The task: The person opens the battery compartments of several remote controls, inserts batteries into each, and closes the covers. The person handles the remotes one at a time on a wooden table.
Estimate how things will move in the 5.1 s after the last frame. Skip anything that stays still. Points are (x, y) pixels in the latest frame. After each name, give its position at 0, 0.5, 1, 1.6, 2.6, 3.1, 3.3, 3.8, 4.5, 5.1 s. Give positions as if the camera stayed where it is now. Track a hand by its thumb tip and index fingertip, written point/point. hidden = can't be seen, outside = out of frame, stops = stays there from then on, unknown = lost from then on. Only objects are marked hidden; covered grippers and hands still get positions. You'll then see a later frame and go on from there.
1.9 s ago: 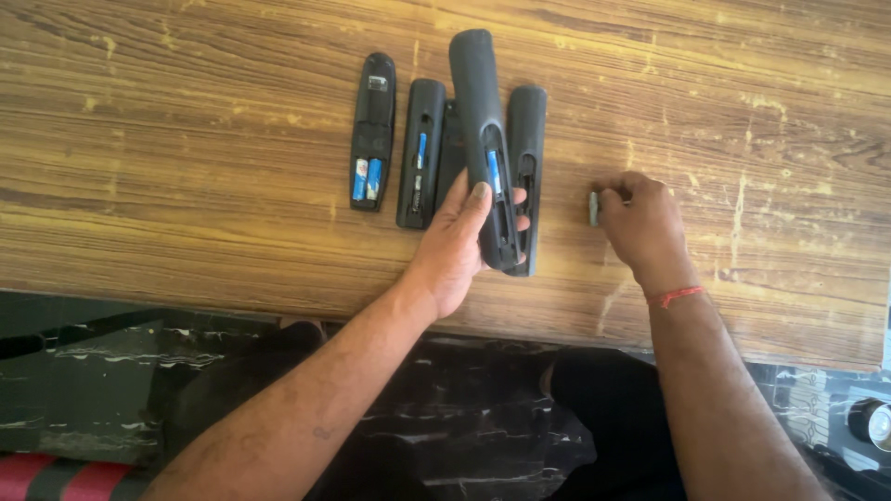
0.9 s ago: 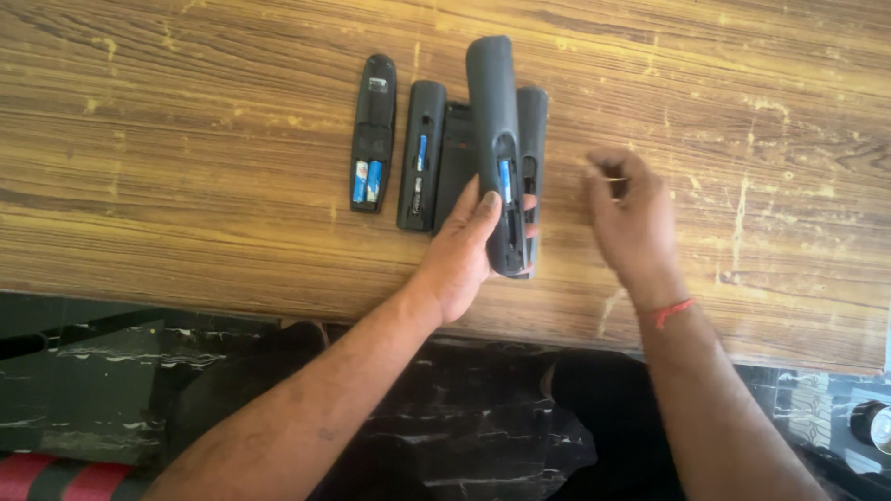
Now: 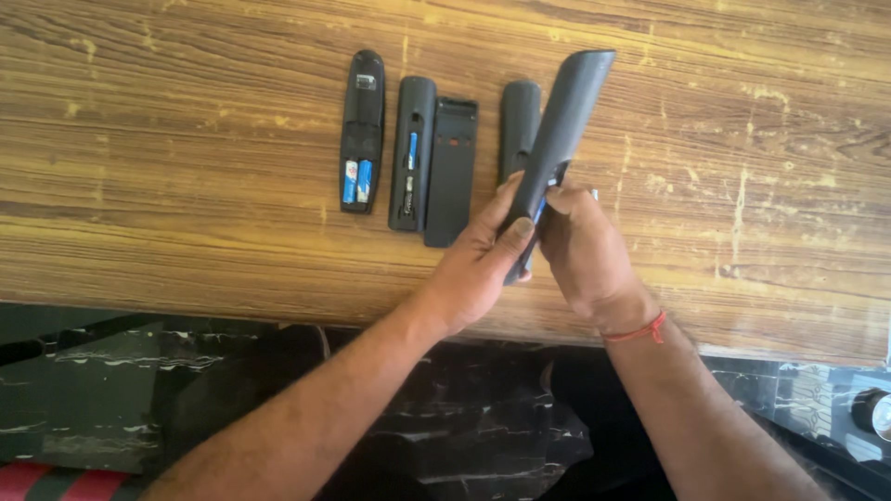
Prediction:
long dark grey remote: (554, 164) (531, 156) (517, 155) (503, 151) (505, 148) (652, 152) stops
blue battery: (543, 206) (539, 192) (533, 185) (535, 209) hidden hidden hidden (553, 219) (551, 204) (521, 219)
left hand: (533, 226)/(533, 172) (516, 209)/(523, 165) (511, 206)/(517, 164) (508, 203)/(500, 150) (495, 195)/(502, 152) (517, 223)/(512, 183) (516, 224)/(509, 188) (511, 241)/(498, 203) (513, 234)/(510, 209) (506, 230)/(511, 199)
right hand: (559, 193)/(517, 187) (576, 185)/(547, 155) (527, 194)/(532, 168) (547, 193)/(542, 178) (502, 227)/(526, 188) (630, 208)/(660, 217) (630, 206)/(665, 217) (539, 221)/(546, 200) (555, 201)/(553, 189) (529, 219)/(535, 200)

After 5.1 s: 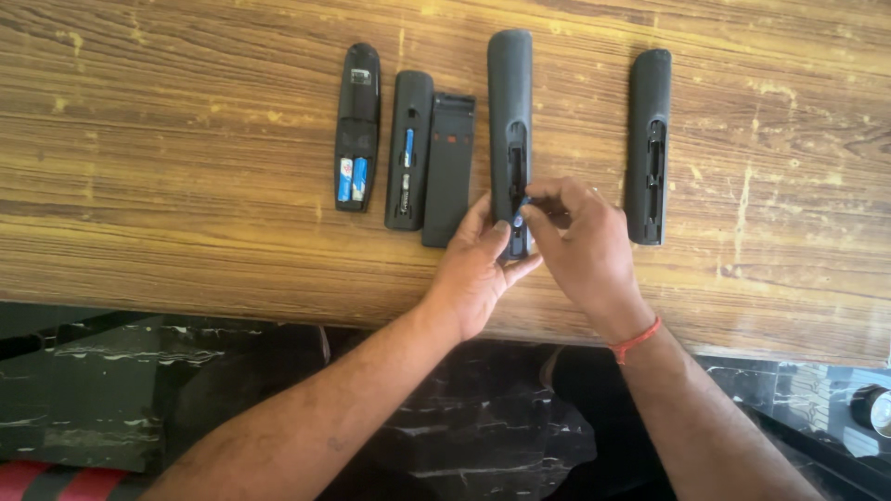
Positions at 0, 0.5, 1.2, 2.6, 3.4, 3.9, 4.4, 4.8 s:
long dark grey remote: (511, 145) (514, 149) (514, 151) (533, 150) (538, 153) (533, 151) (585, 163) (598, 161)
blue battery: (521, 212) (519, 227) hidden (524, 221) (526, 224) (527, 226) (550, 224) (571, 223)
silver battery: (595, 200) (595, 200) (595, 200) (546, 172) (537, 181) (534, 171) (587, 180) (600, 181)
left hand: (504, 222)/(509, 191) (507, 224)/(511, 189) (508, 225)/(508, 192) (513, 229)/(518, 195) (516, 232)/(522, 196) (516, 229)/(520, 192) (536, 258)/(536, 228) (512, 236)/(511, 198)
right hand: (529, 211)/(535, 192) (525, 217)/(523, 194) (545, 258)/(522, 208) (554, 172)/(560, 159) (546, 183)/(547, 158) (530, 195)/(545, 173) (558, 193)/(601, 168) (581, 182)/(605, 164)

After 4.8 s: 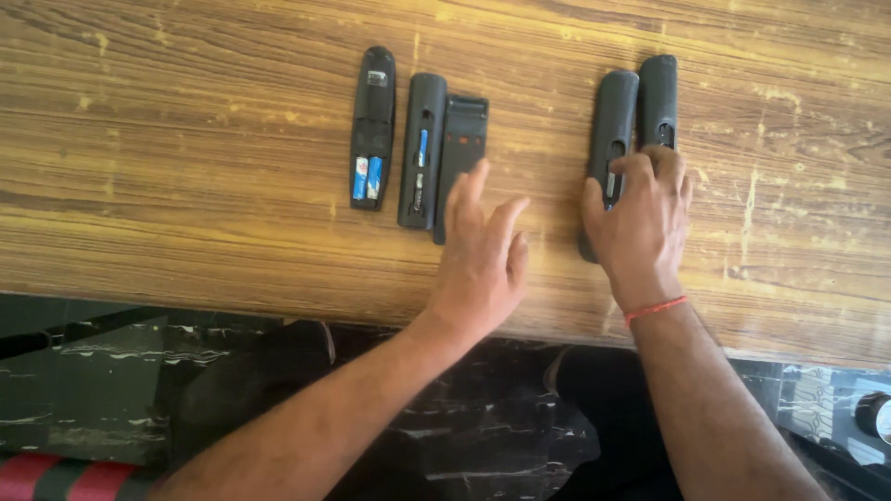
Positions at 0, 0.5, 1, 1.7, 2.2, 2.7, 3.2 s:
blue battery: (580, 225) (610, 223) stops
short dark grey remote: (422, 150) (422, 150) (432, 156) (448, 142) (492, 157) (507, 163) (511, 165)
flat black remote: (462, 164) (462, 164) (470, 174) (452, 164) (440, 157) stops
left hand: (522, 237)/(521, 200) (447, 202)/(446, 151) (450, 197)/(422, 115) (465, 162)/(458, 136) (494, 191)/(488, 140) (493, 193)/(508, 156) (490, 187)/(511, 157)
right hand: (591, 185)/(614, 167) (468, 253)/(481, 185) (466, 254)/(478, 191) (498, 209)/(505, 173) (524, 195)/(518, 174) (520, 203)/(513, 185) (521, 204)/(507, 186)

